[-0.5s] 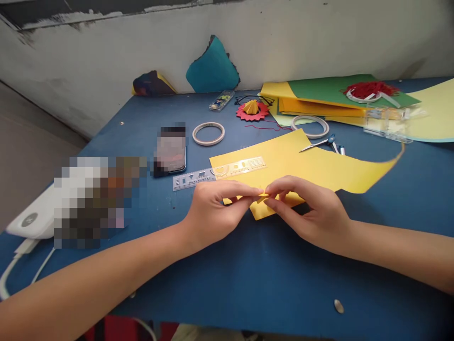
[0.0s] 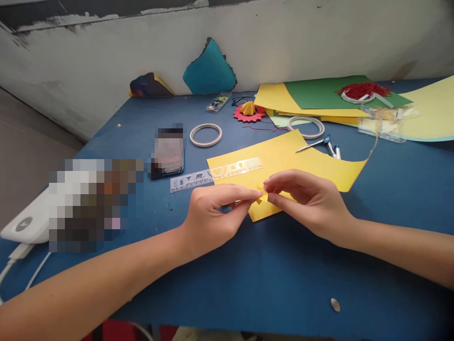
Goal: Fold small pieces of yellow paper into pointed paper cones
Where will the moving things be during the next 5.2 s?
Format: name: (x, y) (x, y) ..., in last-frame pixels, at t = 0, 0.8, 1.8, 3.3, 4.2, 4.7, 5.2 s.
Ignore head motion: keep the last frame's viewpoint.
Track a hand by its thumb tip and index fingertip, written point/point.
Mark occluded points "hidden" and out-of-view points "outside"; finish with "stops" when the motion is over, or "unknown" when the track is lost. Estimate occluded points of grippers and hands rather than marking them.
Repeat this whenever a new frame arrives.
small folded yellow paper piece: (262, 194) (261, 195) (262, 189) (265, 198) (264, 205) (260, 197) (260, 198)
left hand: (251, 199)/(265, 199) (249, 198)/(265, 199) (264, 204)/(265, 201) (262, 209)/(267, 214) (263, 208)/(265, 222) (260, 199)/(259, 212) (260, 198)/(261, 202)
right hand: (270, 198)/(267, 190) (267, 197)/(263, 202) (264, 198)/(264, 199) (263, 205)/(262, 201) (263, 204)/(262, 203) (264, 200)/(263, 205) (265, 199)/(262, 204)

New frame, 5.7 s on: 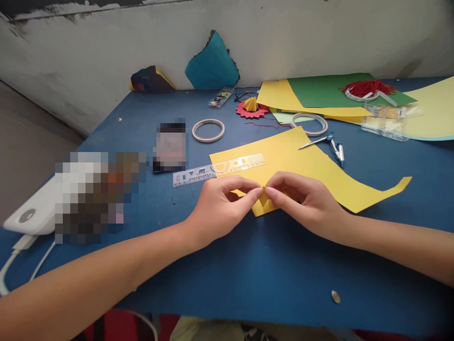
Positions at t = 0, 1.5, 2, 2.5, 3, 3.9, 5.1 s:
left hand: (264, 192)/(264, 195) (267, 192)/(268, 196) (266, 194)/(269, 195) (273, 198)/(269, 209) (273, 198)/(272, 208) (275, 200)/(270, 215) (267, 195)/(266, 199)
right hand: (267, 193)/(267, 200) (268, 191)/(268, 192) (267, 190)/(265, 192) (268, 185)/(270, 190) (268, 185)/(269, 189) (264, 189)/(265, 194) (266, 193)/(266, 194)

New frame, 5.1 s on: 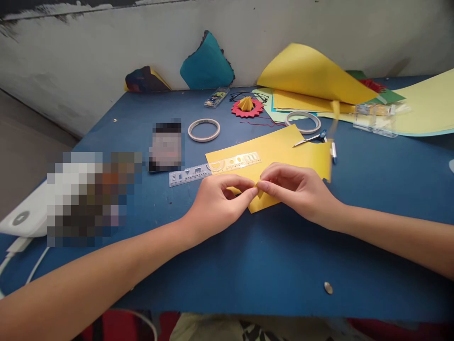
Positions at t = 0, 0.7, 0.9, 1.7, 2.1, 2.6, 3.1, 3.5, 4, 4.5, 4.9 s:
small folded yellow paper piece: (259, 190) (255, 188) (256, 189) (257, 180) (257, 179) (257, 184) (259, 190) (259, 195) (261, 194) (263, 197) (255, 188)
left hand: (261, 192)/(260, 195) (252, 187)/(258, 193) (253, 188)/(259, 191) (260, 190)/(262, 200) (262, 192)/(263, 198) (263, 195)/(261, 210) (261, 198)/(260, 213) (262, 200)/(260, 216) (262, 200)/(260, 217) (263, 201)/(261, 219) (257, 194)/(257, 207)
right hand: (259, 190)/(260, 190) (259, 188)/(256, 188) (259, 188)/(257, 188) (257, 188)/(259, 188) (259, 186)/(260, 189) (258, 192)/(257, 191) (259, 190)/(258, 193) (259, 194)/(260, 197) (261, 191)/(262, 193) (258, 197)/(264, 199) (255, 187)/(253, 186)

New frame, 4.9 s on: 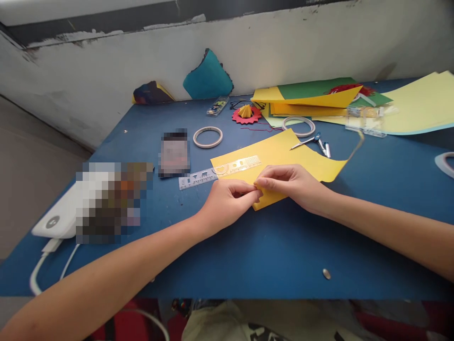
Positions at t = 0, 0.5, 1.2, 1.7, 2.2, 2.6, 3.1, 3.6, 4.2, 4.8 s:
left hand: (260, 193)/(260, 204) (257, 186)/(259, 194) (265, 193)/(270, 199) (268, 198)/(275, 200) (268, 198)/(273, 206) (267, 197)/(274, 196) (255, 190)/(263, 183) (257, 190)/(259, 192) (258, 198)/(260, 200) (255, 195)/(261, 194)
right hand: (258, 186)/(256, 186) (261, 188)/(260, 186) (267, 191)/(258, 189) (270, 187)/(262, 188) (266, 192)/(261, 192) (272, 192)/(263, 192) (267, 189)/(267, 190) (270, 191)/(270, 190) (265, 194)/(265, 194) (267, 192)/(267, 194)

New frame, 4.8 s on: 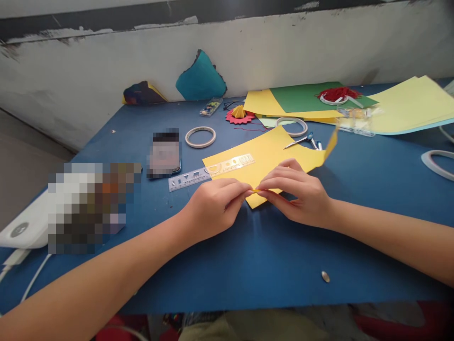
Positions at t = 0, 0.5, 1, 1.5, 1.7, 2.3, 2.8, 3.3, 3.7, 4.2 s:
small folded yellow paper piece: (254, 190) (250, 182) (257, 189) (257, 191) (258, 192) (254, 187) (256, 184) (253, 183) (252, 184) (257, 188)
left hand: (248, 195)/(254, 193) (245, 189)/(249, 191) (252, 194)/(254, 195) (253, 195)/(253, 202) (254, 196)/(254, 202) (259, 189)/(271, 195) (255, 185)/(261, 191) (252, 188)/(255, 184) (247, 188)/(252, 187) (244, 191)/(248, 191)
right hand: (261, 191)/(261, 192) (263, 184)/(262, 181) (262, 188)/(258, 190) (261, 189)/(261, 194) (261, 189)/(261, 194) (261, 193)/(256, 185) (260, 192)/(254, 182) (259, 186)/(259, 185) (259, 187)/(259, 187) (259, 190)/(258, 192)

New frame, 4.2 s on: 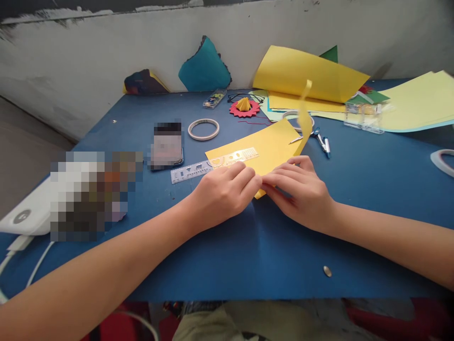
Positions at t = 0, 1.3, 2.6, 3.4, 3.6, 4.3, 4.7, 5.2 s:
left hand: (248, 184)/(252, 185) (251, 178)/(253, 179) (251, 191)/(254, 199) (254, 186)/(252, 199) (256, 183)/(248, 202) (253, 190)/(257, 187) (257, 195)/(259, 194) (254, 192)/(260, 193)

